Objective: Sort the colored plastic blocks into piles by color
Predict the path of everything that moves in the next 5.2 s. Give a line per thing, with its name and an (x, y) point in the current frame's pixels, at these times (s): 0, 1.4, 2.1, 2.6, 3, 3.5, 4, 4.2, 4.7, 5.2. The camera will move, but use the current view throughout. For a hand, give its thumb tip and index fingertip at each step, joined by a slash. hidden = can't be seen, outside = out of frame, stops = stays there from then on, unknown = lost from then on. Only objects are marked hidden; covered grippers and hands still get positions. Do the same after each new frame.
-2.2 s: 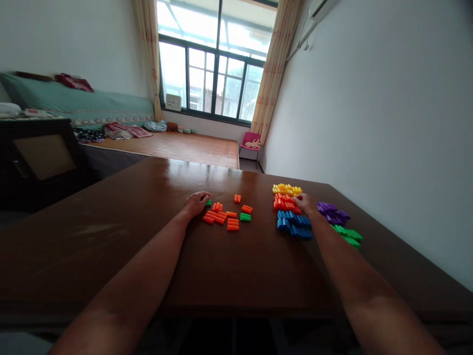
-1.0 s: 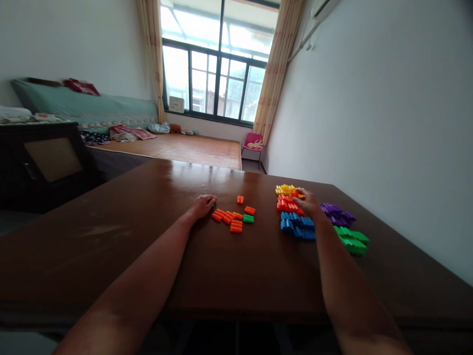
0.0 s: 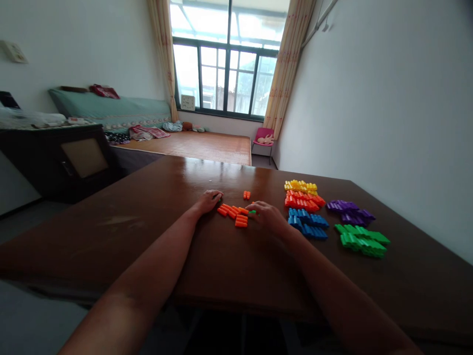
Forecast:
orange three-peg block: (242, 221) (294, 185) (319, 202) hidden hidden hidden hidden hidden hidden hidden
orange two-peg block: (256, 204) (256, 204) (256, 204) (256, 204) (291, 191) (319, 206) hidden hidden hidden hidden
orange ridged block: (233, 212) (233, 212) (233, 212) (233, 212) (233, 212) (233, 212) (233, 212) (233, 212) (238, 210) (242, 210)
right hand: (252, 214)/(248, 210) (289, 193)/(290, 187) (327, 202)/(324, 208) (263, 208)/(253, 201) (290, 197)/(289, 190) (326, 202)/(324, 205) (252, 210)/(245, 202) (237, 218)/(235, 205) (238, 217)/(236, 208) (243, 215)/(241, 208)

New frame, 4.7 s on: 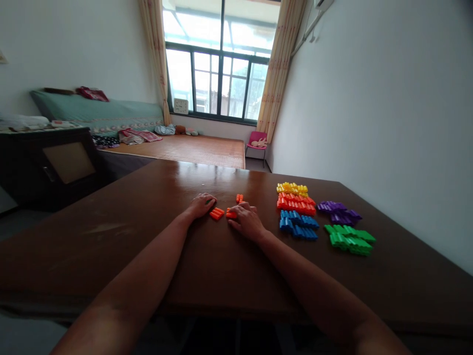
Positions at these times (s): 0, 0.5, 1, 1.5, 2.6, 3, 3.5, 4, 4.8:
orange ridged block: (231, 214) (235, 213) (303, 196) (296, 199) hidden hidden hidden hidden hidden
orange ridged block: (217, 213) (217, 213) (217, 213) (217, 213) (232, 217) (258, 199) (306, 202) hidden hidden
orange single-peg block: (240, 211) (240, 211) (240, 211) (240, 211) (240, 211) (240, 211) (240, 211) (240, 211) (301, 192)
right hand: (230, 221)/(229, 212) (236, 219)/(234, 212) (297, 195)/(303, 192) (291, 196)/(296, 198) (231, 221)/(232, 214) (257, 204)/(260, 197) (300, 201)/(307, 201) (244, 205)/(243, 199) (294, 194)/(295, 189)

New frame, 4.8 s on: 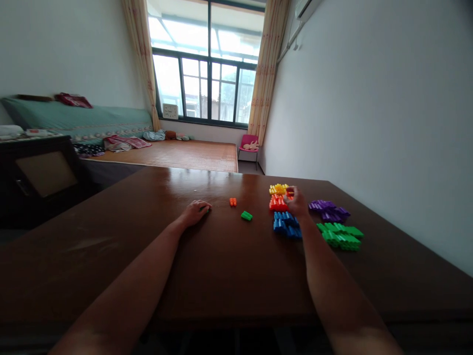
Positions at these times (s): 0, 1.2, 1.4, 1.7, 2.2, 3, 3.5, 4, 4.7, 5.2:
orange two-peg block: (233, 201) (233, 201) (232, 204) (248, 194) (297, 196) hidden hidden hidden hidden hidden
green two-peg block: (246, 216) (246, 216) (246, 216) (246, 216) (246, 216) (248, 215) (284, 209) (347, 225) hidden hidden
green two-peg block: hidden hidden hidden hidden hidden hidden hidden hidden (217, 216) (252, 225)
left hand: (209, 208)/(211, 209) (208, 208)/(211, 210) (208, 208)/(211, 210) (209, 207)/(211, 209) (209, 207)/(211, 209) (209, 207)/(211, 209) (211, 207)/(211, 208) (211, 207)/(211, 208) (206, 197)/(211, 202) (210, 201)/(212, 204)
right hand: (286, 196)/(286, 191) (233, 206)/(226, 202) (232, 205)/(227, 204) (247, 198)/(248, 191) (296, 195)/(300, 195) (252, 220)/(244, 216) (280, 211)/(283, 209) (342, 220)/(350, 228) (226, 218)/(225, 214) (253, 233)/(247, 219)

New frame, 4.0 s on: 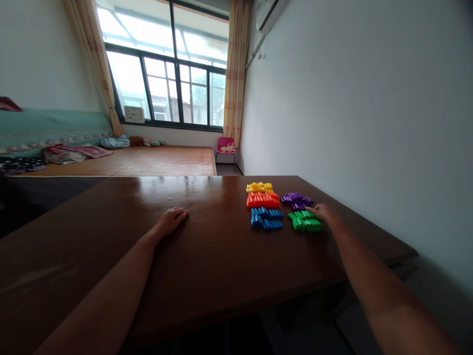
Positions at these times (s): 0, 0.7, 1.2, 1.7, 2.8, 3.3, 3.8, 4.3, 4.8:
green two-peg block: hidden (194, 222) (229, 225) (321, 211) hidden hidden hidden hidden hidden
pile of green blocks: (305, 221) (305, 221) (305, 221) (305, 221) (305, 221) (305, 221) (304, 220) (285, 220) (246, 232)
pile of blue blocks: (266, 218) (266, 218) (266, 218) (266, 218) (266, 218) (266, 218) (266, 218) (260, 220) (232, 218)
left hand: (187, 213)/(188, 215) (181, 204)/(187, 208) (186, 207)/(188, 211) (187, 210)/(187, 212) (198, 211)/(199, 207) (200, 211)/(200, 208) (212, 209)/(212, 205) (254, 244)/(256, 216) (236, 238)/(237, 212)
right hand: (307, 208)/(314, 214) (204, 222)/(202, 219) (231, 232)/(225, 220) (321, 216)/(317, 203) unknown

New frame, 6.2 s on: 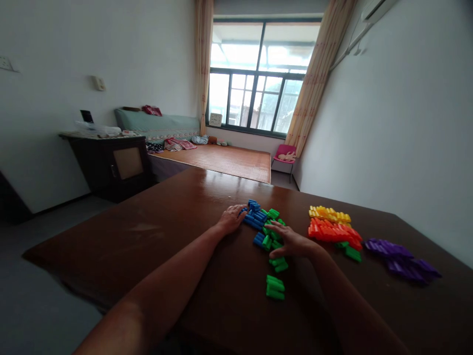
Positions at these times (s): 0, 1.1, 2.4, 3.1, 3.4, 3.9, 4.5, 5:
pile of green blocks: (273, 235) (272, 230) (262, 224) (257, 216) (257, 216) (257, 216) hidden hidden
pile of blue blocks: (256, 219) (238, 203) stops
pile of orange blocks: (334, 233) (334, 233) (277, 223) (266, 231) (266, 231) (266, 231) (267, 222) (265, 222)
pile of yellow blocks: (330, 214) (330, 214) (330, 214) (330, 214) (330, 214) (318, 214) (284, 222) (287, 226)
left hand: (245, 213)/(247, 207) (245, 218)/(249, 209) (258, 241)/(261, 216) (243, 220)/(247, 207) (241, 218)/(249, 207) (249, 214)/(254, 206) (268, 247)/(275, 251) (264, 229)/(263, 234)
right hand: (272, 257)/(265, 227) (268, 259)/(262, 251) (281, 222)/(288, 211) (291, 196)/(278, 198) (328, 199)/(328, 199) (310, 207)/(314, 210) (296, 200)/(292, 199) (284, 214)/(281, 213)

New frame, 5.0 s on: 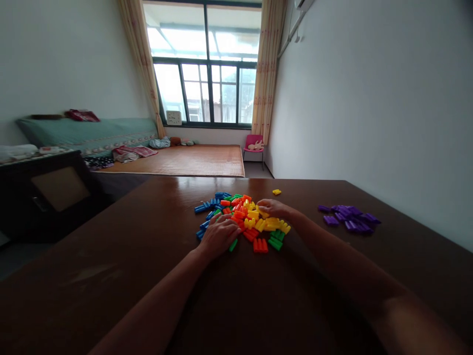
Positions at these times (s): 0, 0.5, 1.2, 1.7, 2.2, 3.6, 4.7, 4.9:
pile of blue blocks: (209, 212) (209, 212) (209, 212) (209, 212) (202, 214) (203, 200) stops
pile of orange blocks: (243, 221) (243, 221) (243, 221) (243, 221) (224, 216) (213, 241) stops
pile of yellow blocks: (262, 219) (260, 219) (260, 219) (260, 219) (246, 234) (233, 243) stops
pile of purple blocks: (350, 219) (350, 219) (342, 216) (288, 224) (255, 232) (223, 227) (242, 215) (243, 216)
small yellow block: (277, 192) (267, 195) hidden hidden hidden hidden hidden hidden
left hand: (240, 230)/(241, 234) (240, 231)/(241, 235) (240, 231)/(241, 234) (246, 248)/(247, 223) (240, 239)/(236, 210) (203, 207)/(208, 204) (210, 210)/(215, 210) (210, 210)/(215, 210)
right hand: (259, 207)/(256, 207) (264, 193)/(265, 194) (335, 205)/(334, 205) (273, 209)/(277, 206) (227, 202)/(227, 198) (207, 212)/(207, 200) (244, 215)/(244, 207) (274, 201)/(275, 195)

